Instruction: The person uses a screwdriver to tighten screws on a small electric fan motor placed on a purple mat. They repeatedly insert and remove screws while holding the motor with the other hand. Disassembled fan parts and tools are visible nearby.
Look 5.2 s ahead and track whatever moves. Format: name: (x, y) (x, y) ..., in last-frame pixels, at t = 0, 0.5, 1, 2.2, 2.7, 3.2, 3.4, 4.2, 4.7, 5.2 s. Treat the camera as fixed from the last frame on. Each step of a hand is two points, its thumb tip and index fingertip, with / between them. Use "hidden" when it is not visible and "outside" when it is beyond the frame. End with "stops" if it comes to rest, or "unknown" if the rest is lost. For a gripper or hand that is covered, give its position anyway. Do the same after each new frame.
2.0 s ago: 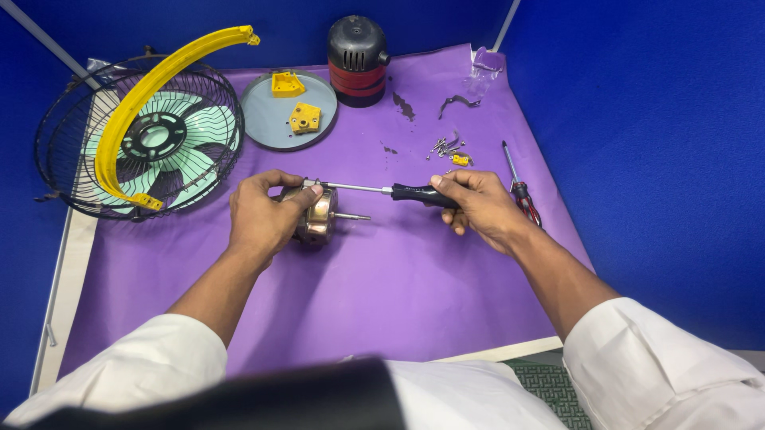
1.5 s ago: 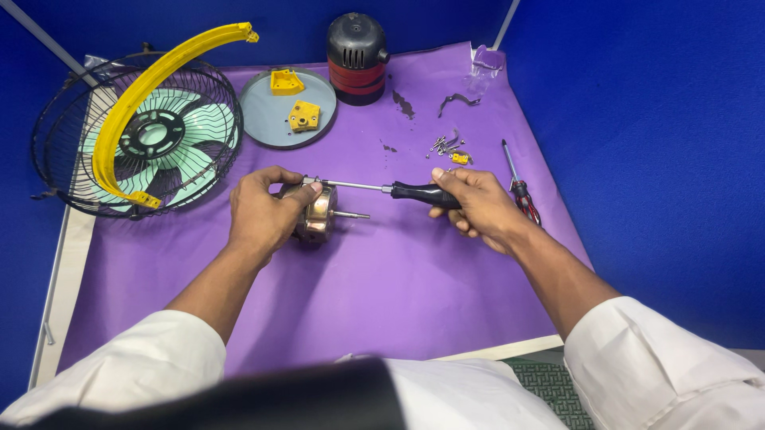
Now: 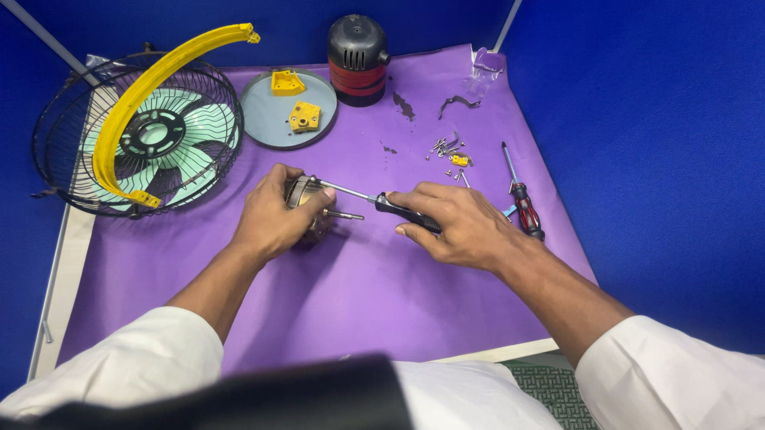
black-handled screwdriver: (384, 203) (389, 205) (389, 208) (380, 226) (382, 224) (378, 228) (379, 229) (410, 203) (417, 208) (416, 211)
left hand: (329, 197)/(297, 180) (319, 224)/(302, 181) (320, 224)/(302, 181) (318, 227)/(306, 185) (321, 225)/(307, 184) (320, 228)/(303, 185) (321, 226)/(303, 182) (332, 221)/(305, 183) (331, 220)/(298, 189) (325, 229)/(289, 194)
right hand: (402, 233)/(390, 200) (409, 224)/(396, 198) (404, 225)/(394, 215) (385, 239)/(382, 214) (390, 241)/(397, 230) (386, 242)/(382, 253) (386, 242)/(380, 249) (419, 221)/(425, 210) (419, 234)/(434, 212) (417, 237)/(429, 216)

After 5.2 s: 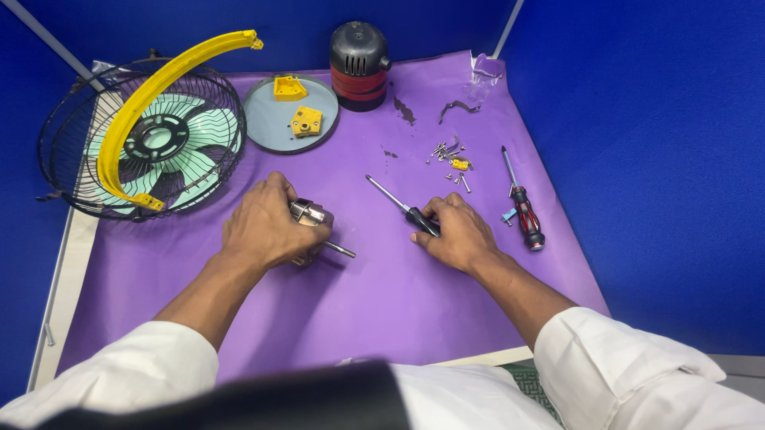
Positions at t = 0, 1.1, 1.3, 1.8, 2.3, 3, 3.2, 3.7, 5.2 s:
metal fan motor: (306, 228) (303, 206) (304, 206) stops
long silver screw: (465, 184) (465, 184) (465, 184) (465, 184) (464, 180) (470, 167) (464, 152) (454, 148) (429, 196)
left hand: (323, 233)/(287, 199) (329, 225)/(264, 182) (329, 224)/(272, 180) (329, 227)/(283, 186) stops
right hand: (415, 241)/(427, 220) (412, 237)/(424, 218) (413, 238)/(426, 218) (410, 237)/(424, 218) (467, 190)/(477, 185) (479, 172)/(473, 166) (472, 156)/(468, 153) (465, 154)/(461, 148) (437, 202)/(428, 194)

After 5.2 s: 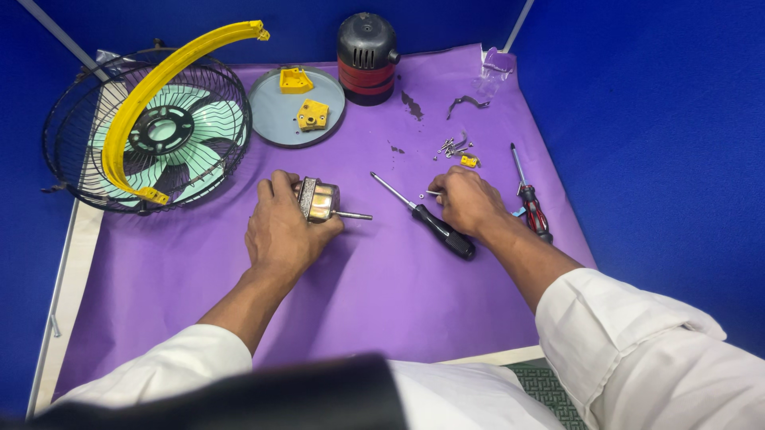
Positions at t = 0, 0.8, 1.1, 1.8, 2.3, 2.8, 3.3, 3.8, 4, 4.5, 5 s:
metal fan motor: (314, 202) (314, 203) (315, 203) (312, 212) stops
long silver screw: (435, 192) (424, 189) (423, 194) (375, 164) (326, 172) (322, 178) (330, 188) (328, 180) stops
small silver nut: (421, 196) (421, 196) (421, 198) (368, 192) (318, 186) (315, 184) hidden hidden hidden hidden hidden
left hand: (336, 226)/(293, 182) (335, 226)/(291, 184) (337, 222)/(290, 182) (311, 194)/(299, 175) (315, 187)/(315, 177) (312, 185)/(312, 184) (295, 187)/(286, 186) stops
right hand: (442, 199)/(434, 191) (424, 196)/(423, 191) (423, 200)/(422, 195) (370, 171)/(372, 172) (320, 176)/(319, 182) (325, 186)/(323, 185) (339, 192)/(336, 184) (341, 180)/(342, 173) (338, 180)/(343, 173) (337, 182)/(350, 175) (332, 178)/(347, 167)

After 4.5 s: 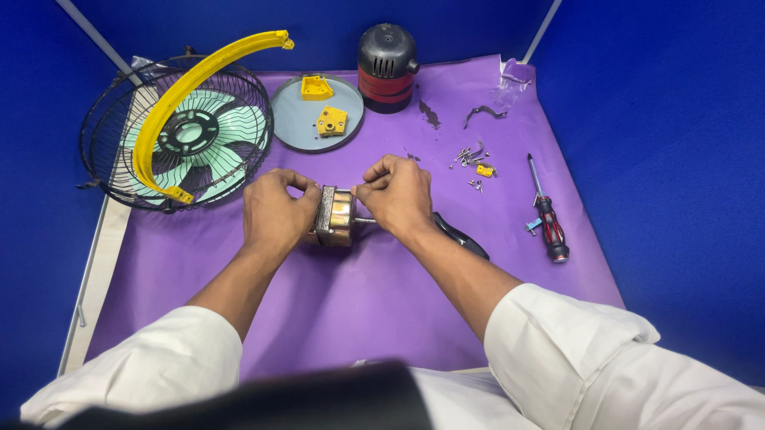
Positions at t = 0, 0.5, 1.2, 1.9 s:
left hand: (315, 188)/(307, 188) (318, 187)/(309, 186) (313, 186)/(305, 190) (340, 197)/(313, 191)
right hand: (356, 189)/(369, 182) (352, 185)/(366, 174) (347, 194)/(343, 180) (357, 203)/(347, 186)

